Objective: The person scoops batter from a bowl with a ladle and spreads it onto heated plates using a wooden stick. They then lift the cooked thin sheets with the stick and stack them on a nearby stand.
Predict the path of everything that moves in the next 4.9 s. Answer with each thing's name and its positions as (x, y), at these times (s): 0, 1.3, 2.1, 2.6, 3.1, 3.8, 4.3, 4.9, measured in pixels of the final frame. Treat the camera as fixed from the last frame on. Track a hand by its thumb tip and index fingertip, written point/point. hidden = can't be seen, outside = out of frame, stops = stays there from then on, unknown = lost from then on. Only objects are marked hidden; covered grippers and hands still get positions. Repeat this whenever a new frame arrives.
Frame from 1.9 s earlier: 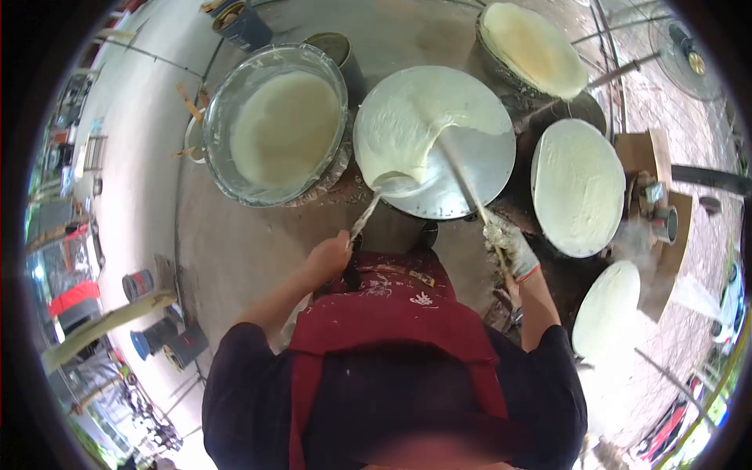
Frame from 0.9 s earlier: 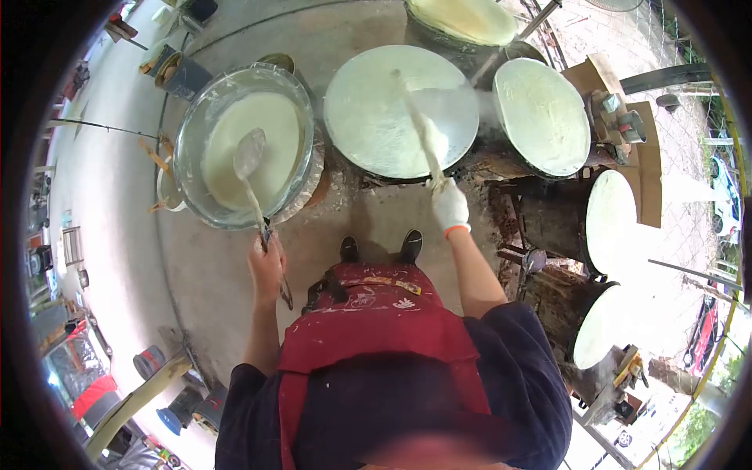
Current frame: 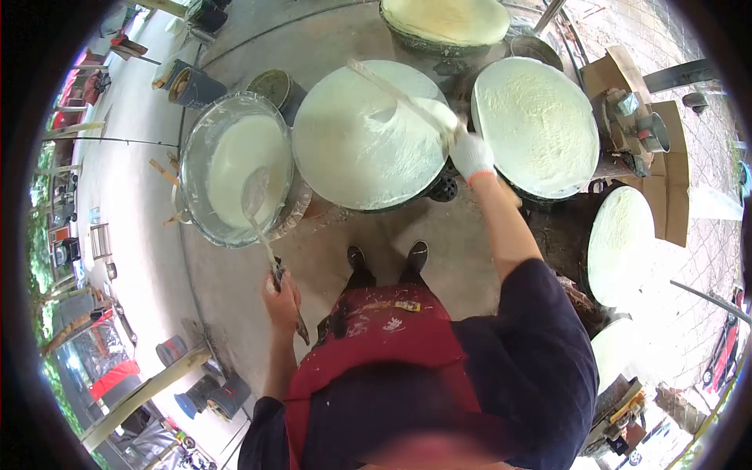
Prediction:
metal ladle: (266, 243) (348, 125) (281, 155) (363, 129) (366, 104) (305, 86) (318, 74) (343, 66)
flat wooden spreading stick: (429, 120) (447, 177) (374, 215) (599, 195) (613, 124) outside (405, 11) (425, 10)
thin round pale sheet: (536, 127) (536, 127) (536, 127) (536, 127) (535, 120) (539, 1) (445, 3) (448, 9)
left hand: (287, 271)/(289, 276) (353, 132)/(347, 143) (263, 177)/(280, 182) (322, 150)/(351, 151) (326, 137)/(352, 137) (292, 112)/(314, 116) (311, 106)/(333, 102) (333, 87)/(352, 104)
right hand: (450, 136)/(463, 123) (456, 220)/(455, 210) (384, 234)/(383, 229) (585, 195)/(592, 190) (596, 137)/(603, 138) outside (429, 8)/(423, 1) (448, 31)/(456, 18)

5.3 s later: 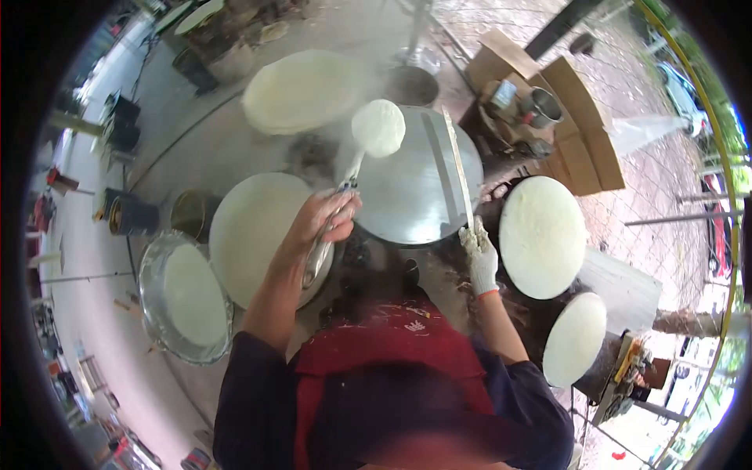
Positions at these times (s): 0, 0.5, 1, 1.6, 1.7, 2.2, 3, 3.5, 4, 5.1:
metal ladle: (353, 176) (421, 151) (322, 163) (287, 223) (293, 229) (310, 246) (320, 219) (358, 240) (302, 252) (332, 293)
flat wooden spreading stick: (464, 194) (479, 191) (447, 197) (455, 173) (447, 169) (422, 178) (435, 179) (442, 201) (375, 260) (462, 199)
left hand: (345, 191)/(357, 207) (425, 171)/(412, 166) (332, 187)/(332, 198) (304, 245)/(307, 256) (310, 249)/(314, 260) (327, 264)/(331, 274) (330, 240)/(327, 247) (361, 277)/(351, 278) (312, 288)/(309, 290) (355, 316)/(357, 322)
right hand: (469, 234)/(476, 220) (483, 222)/(487, 225) (443, 212)/(445, 210) (461, 195)/(463, 185) (456, 195)/(457, 187) (449, 196)/(447, 197) (464, 182)/(453, 182) (470, 195)/(464, 203) (364, 247)/(367, 256) (475, 223)/(478, 228)

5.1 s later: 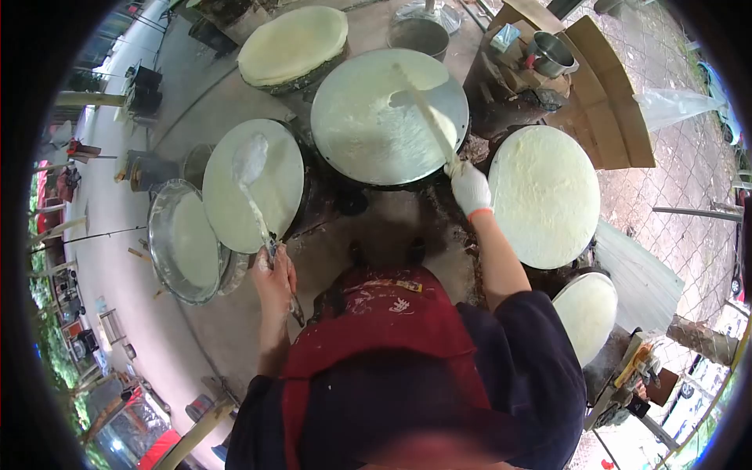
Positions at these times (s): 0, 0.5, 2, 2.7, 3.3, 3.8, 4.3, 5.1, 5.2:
metal ladle: (261, 221) (264, 216) (347, 115) (328, 165) (287, 150) (470, 308) (538, 423) (543, 435) (531, 445)
flat wooden spreading stick: (439, 139) (446, 86) (446, 162) (411, 186) (367, 230) (481, 419) (495, 458) outside outside
thin round pale sheet: hidden hidden hidden (509, 426) (509, 426) (509, 426) (504, 413) outside outside
left hand: (281, 246)/(286, 253) (288, 243)/(292, 254) (355, 123)/(354, 136) (337, 165)/(338, 174) (269, 160)/(284, 166) (444, 299)/(447, 316) (530, 422)/(524, 429) (546, 431)/(536, 433) (535, 443)/(526, 444)
right hand: (452, 165)/(459, 173) (465, 101)/(474, 92) (470, 180)/(461, 175) (426, 213)/(422, 204) (371, 245)/(379, 232) (461, 419)/(470, 417) (484, 450)/(486, 454) outside outside

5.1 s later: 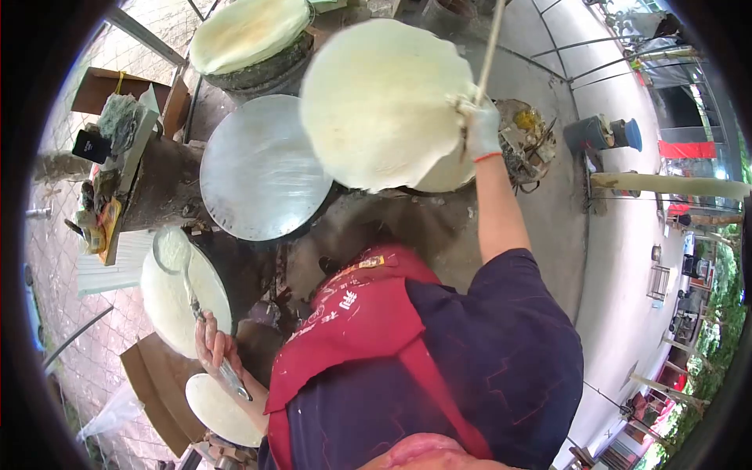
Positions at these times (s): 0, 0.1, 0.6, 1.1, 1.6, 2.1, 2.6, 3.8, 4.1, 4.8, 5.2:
metal ladle: (193, 300) (204, 288) (306, 194) (330, 223) (294, 295) (290, 317) (312, 317) (223, 332) (219, 320) (213, 288) (205, 355)
flat wooden spreading stick: (482, 88) (496, 110) (521, 152) (493, 241) (458, 251) (408, 200) (379, 159) outside outside (275, 35) (211, 386)
thin round pale sheet: (385, 106) (415, 117) (427, 128) (427, 128) (427, 128) (427, 128) (428, 121) (216, 33) (218, 22) (239, 35) (239, 35)
left hand: (194, 328)/(205, 312) (203, 317)/(215, 302) (296, 230)/(317, 220) (316, 251)/(340, 248) (292, 317)/(307, 311) (294, 337)/(307, 329) (323, 340)/(335, 325) (240, 349)/(244, 337) (235, 344)/(236, 326) (227, 313)/(237, 300) (215, 374)/(229, 360)
right hand: (460, 102)/(463, 90) (478, 121)/(482, 112) (520, 168)/(525, 162) (496, 276)/(507, 261) (473, 287)/(479, 273) (423, 232)/(430, 205) (406, 170)/(398, 144) outside outside (264, 32)/(254, 28) (230, 372)/(206, 362)

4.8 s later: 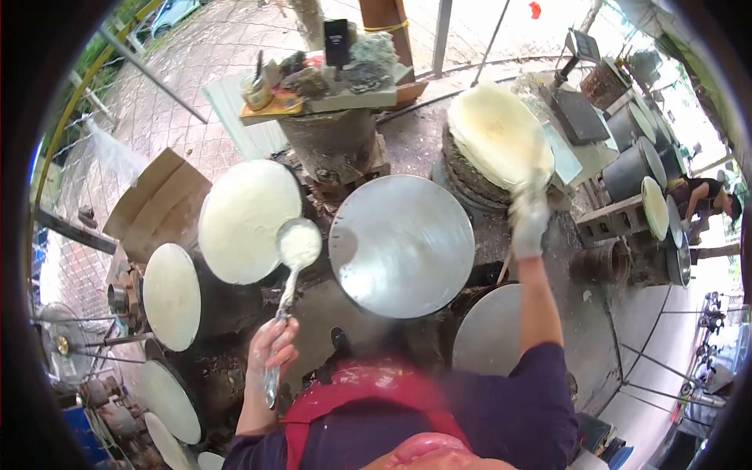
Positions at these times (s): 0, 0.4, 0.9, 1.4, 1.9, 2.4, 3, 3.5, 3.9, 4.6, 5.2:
metal ladle: (288, 296) (223, 302) (197, 311) (181, 316) (184, 312) (199, 301) (198, 306) (209, 311) (247, 311) (279, 312) (187, 328)
flat wooden spreading stick: (524, 206) (200, 318) (223, 340) (206, 341) (208, 349) (222, 345) (215, 355) (221, 346) (249, 352) (268, 370) (211, 365)
dark wiping rag: hidden hidden hidden (353, 80) (335, 298) (404, 171) (428, 311) (409, 338) (464, 327) (500, 410) (412, 309)
left hand: (276, 321)/(293, 326) (213, 319)/(233, 327) (195, 334)/(205, 340) (178, 337)/(186, 335) (179, 328)/(189, 328) (190, 325)/(203, 324) (187, 322)/(199, 326) (203, 328)/(220, 329) (227, 329)/(247, 327) (250, 323)/(268, 334) (179, 343)/(187, 352)
right hand: (522, 194)/(522, 180) (226, 340)/(219, 308) (347, 78)/(388, 63) (356, 73)/(360, 64) (336, 318)/(325, 312) (393, 180)/(400, 167) (411, 313)/(431, 307) (393, 351)/(411, 338) (452, 344)/(452, 330) (493, 404)/(506, 408) (423, 310)/(433, 297)

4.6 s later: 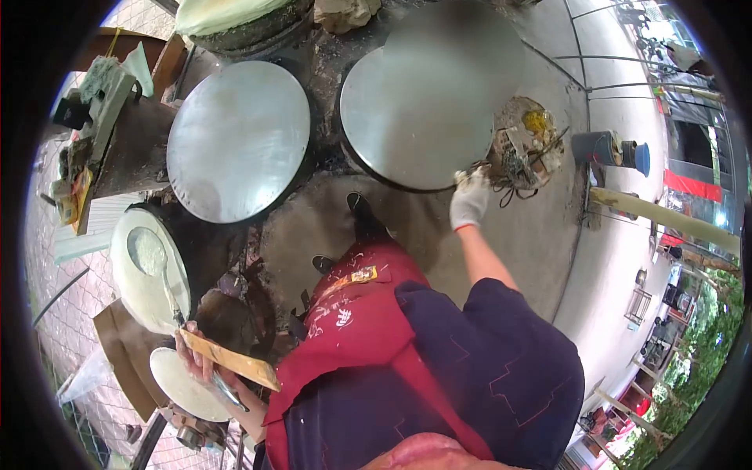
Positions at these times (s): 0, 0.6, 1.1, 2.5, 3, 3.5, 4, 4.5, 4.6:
metal ladle: (174, 305) (182, 395) (199, 417) outside (398, 463) outside outside (460, 445) (465, 441)
flat wooden spreading stick: (221, 356) (219, 398) (221, 408) (326, 458) (383, 452) outside outside (461, 452) (463, 438)
dark wiping rag: (476, 173) (258, 170) (91, 110) hidden hidden hidden hidden hidden hidden
thin round pale sheet: (149, 270) (149, 270) (149, 270) (180, 438) outside outside outside stops
left hand: (171, 340)/(184, 330) (195, 411)/(202, 411) (215, 431)/(216, 426) outside (407, 460)/(402, 459) outside outside (461, 446)/(457, 441) (468, 441)/(465, 435)
right hand: (461, 173)/(480, 166) (261, 160)/(259, 141) (90, 99)/(92, 99) (179, 465)/(173, 466) outside outside outside (447, 456)/(447, 454) (457, 438)/(453, 439)

